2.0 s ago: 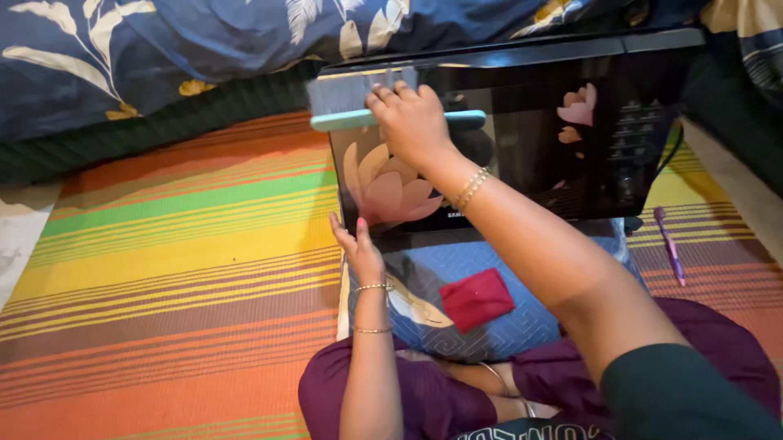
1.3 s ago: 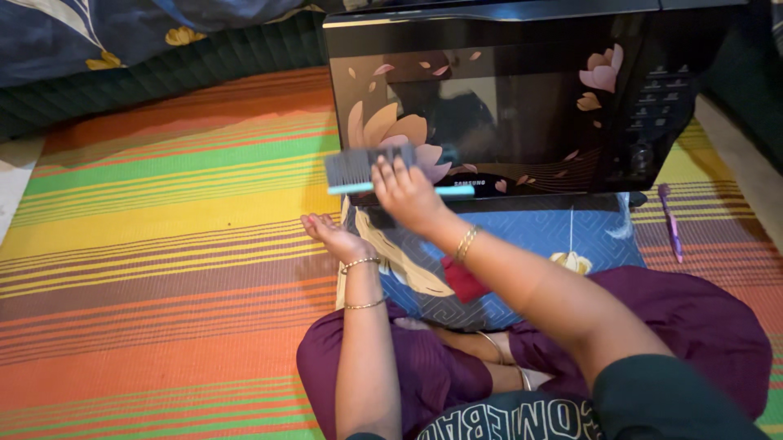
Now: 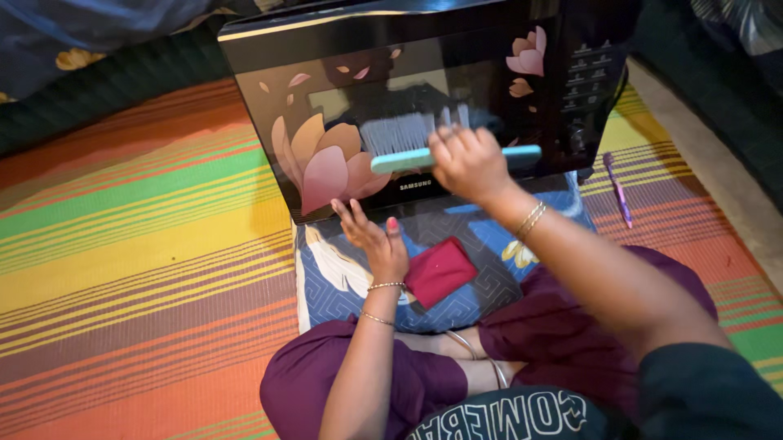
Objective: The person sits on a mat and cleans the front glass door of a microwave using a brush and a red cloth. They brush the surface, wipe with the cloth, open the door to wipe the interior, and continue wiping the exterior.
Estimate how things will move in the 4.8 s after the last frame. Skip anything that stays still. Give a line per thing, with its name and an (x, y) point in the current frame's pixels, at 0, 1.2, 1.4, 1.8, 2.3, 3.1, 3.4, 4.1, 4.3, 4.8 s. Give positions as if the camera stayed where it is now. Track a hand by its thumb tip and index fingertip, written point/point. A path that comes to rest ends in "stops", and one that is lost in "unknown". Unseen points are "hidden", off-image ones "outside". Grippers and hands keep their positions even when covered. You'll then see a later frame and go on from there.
turquoise hand brush with dark teal handle: (453, 154) (461, 160) (469, 194) (472, 196) (475, 206) (392, 209) (403, 209) (433, 199) (422, 203) (446, 200)
left hand: (392, 220)/(350, 200) (392, 223)/(358, 198) (390, 225)/(355, 201) (407, 231)/(375, 205) (444, 230)/(438, 202) (340, 219)/(352, 196) (356, 226)/(365, 199) (387, 221)/(397, 194) (373, 222)/(385, 195) (400, 215)/(411, 191)
right hand: (438, 157)/(434, 134) (454, 180)/(429, 155) (459, 205)/(435, 180) (458, 201)/(437, 181) (461, 210)/(448, 191) (440, 223)/(443, 204) (449, 214)/(451, 196) (481, 196)/(481, 176) (470, 203)/(469, 185) (494, 200)/(494, 185)

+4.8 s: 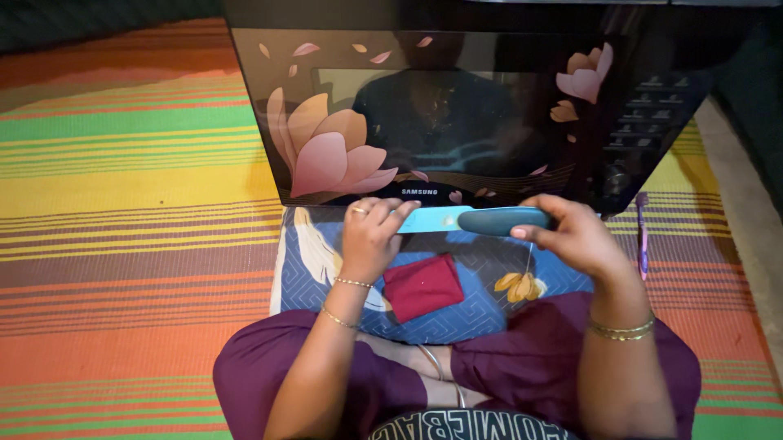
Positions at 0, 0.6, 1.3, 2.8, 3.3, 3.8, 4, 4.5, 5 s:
turquoise hand brush with dark teal handle: (455, 220) (460, 220) (476, 220) (410, 224) (427, 227) (428, 225) (392, 224) (418, 225) (433, 225)
left hand: (400, 225)/(416, 202) (395, 233)/(417, 205) (413, 231)/(433, 210) (353, 218)/(367, 201) (367, 223)/(383, 207) (372, 220)/(384, 208) (333, 217)/(349, 206) (358, 217)/(371, 206) (375, 219)/(386, 209)
right hand: (510, 233)/(514, 214) (521, 238)/(523, 212) (537, 238)/(543, 212) (459, 255)/(462, 240) (480, 253)/(483, 240) (484, 241)/(487, 234) (442, 248)/(444, 236) (472, 247)/(471, 231) (488, 246)/(490, 227)

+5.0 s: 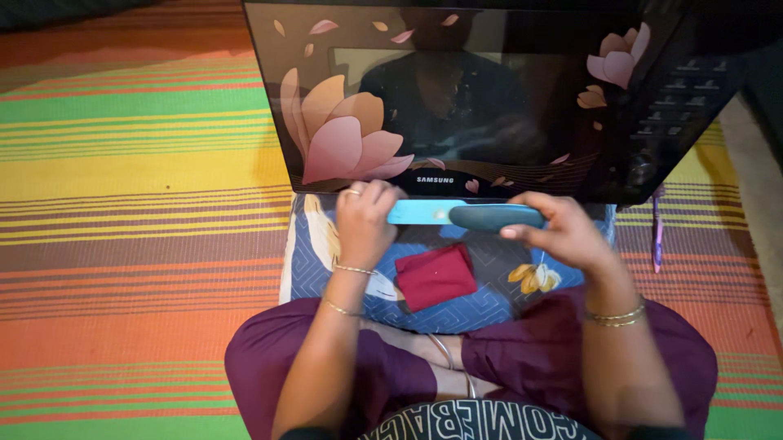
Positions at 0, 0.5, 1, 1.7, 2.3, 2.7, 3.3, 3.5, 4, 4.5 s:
turquoise hand brush with dark teal handle: (448, 214) (397, 216) (441, 211) (590, 206) (557, 222) (555, 245) (523, 269) (505, 283) (511, 266) (595, 219)
left hand: (389, 207)/(400, 197) (344, 208)/(355, 198) (392, 214)/(402, 197) (524, 204)/(543, 189) (523, 202)/(525, 197) (507, 225)/(511, 220) (468, 257)/(470, 248) (447, 276)/(452, 268) (455, 273)/(446, 246) (399, 200)/(410, 198)
right hand: (503, 235)/(504, 217) (443, 240)/(450, 228) (495, 231)/(498, 217) (650, 222)/(650, 208) (480, 314)/(468, 317) (434, 393)/(425, 364) outside/(426, 407) (457, 350)/(466, 314) (486, 265)/(479, 232) (570, 218)/(575, 187)

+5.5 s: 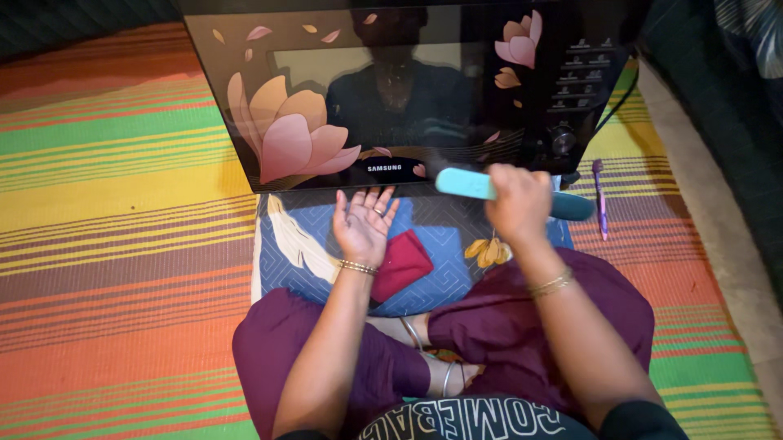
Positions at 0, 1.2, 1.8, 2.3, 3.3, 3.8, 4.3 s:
turquoise hand brush with dark teal handle: (511, 193) (483, 207) (474, 224) (476, 242) (410, 194) (348, 192) (410, 195)
left hand: (338, 193)/(370, 177) (410, 214)/(391, 181) (416, 233)/(422, 210) (425, 241)/(418, 231) (328, 200)/(354, 179) (341, 199)/(356, 181) (313, 206)/(345, 188)
right hand: (496, 184)/(492, 179) (461, 224)/(463, 202) (446, 241)/(442, 204) (423, 249)/(424, 221) (342, 192)/(338, 175) (281, 192)/(273, 184) (341, 206)/(338, 190)

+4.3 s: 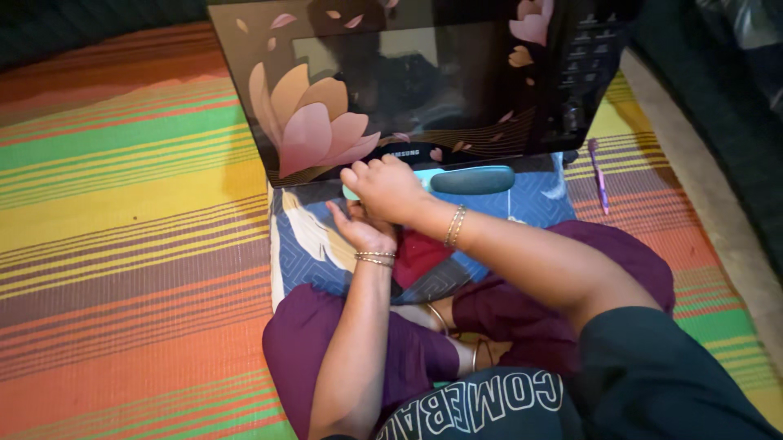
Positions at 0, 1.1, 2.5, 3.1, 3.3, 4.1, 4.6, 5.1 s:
turquoise hand brush with dark teal handle: (427, 182) (575, 184) (555, 195) (568, 194) (516, 203) (471, 200) (544, 113) (449, 181)
left hand: (325, 203)/(355, 183) (334, 198)/(362, 173) (352, 197)/(384, 173) (358, 196)/(389, 171) (362, 195)/(389, 172) (381, 195)/(380, 195) (373, 189)/(388, 180) (347, 197)/(378, 177)
right hand: (360, 198)/(356, 182) (511, 163)/(518, 151) (494, 167)/(499, 150) (511, 159)/(519, 148) (460, 187)/(462, 173) (468, 225)/(459, 181) (530, 141)/(564, 105) (452, 196)/(457, 169)

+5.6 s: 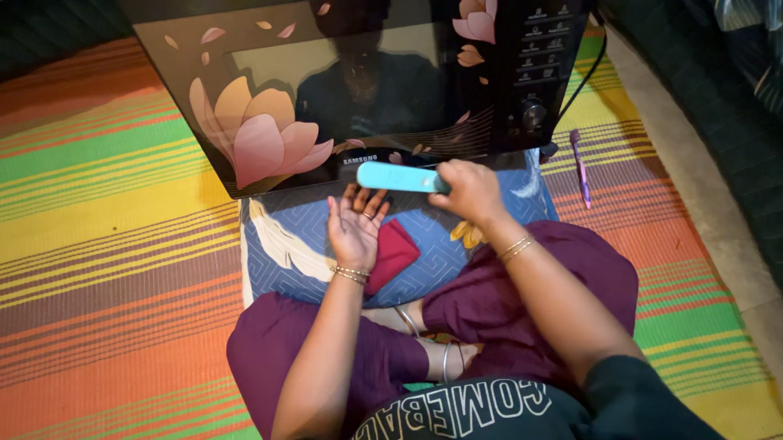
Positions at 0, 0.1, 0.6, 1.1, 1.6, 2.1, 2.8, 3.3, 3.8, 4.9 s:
turquoise hand brush with dark teal handle: (433, 181) (432, 179) (452, 170) (468, 168) (507, 156) (515, 153) (486, 163) (499, 157) (454, 170) (422, 185)
right hand: (434, 194)/(448, 175) (435, 193)/(446, 174) (454, 182)/(459, 156) (473, 175)/(473, 151) (505, 173)/(510, 144) (513, 167)/(515, 138) (486, 178)/(490, 145) (498, 170)/(500, 141) (462, 178)/(460, 154) (430, 182)/(429, 162)

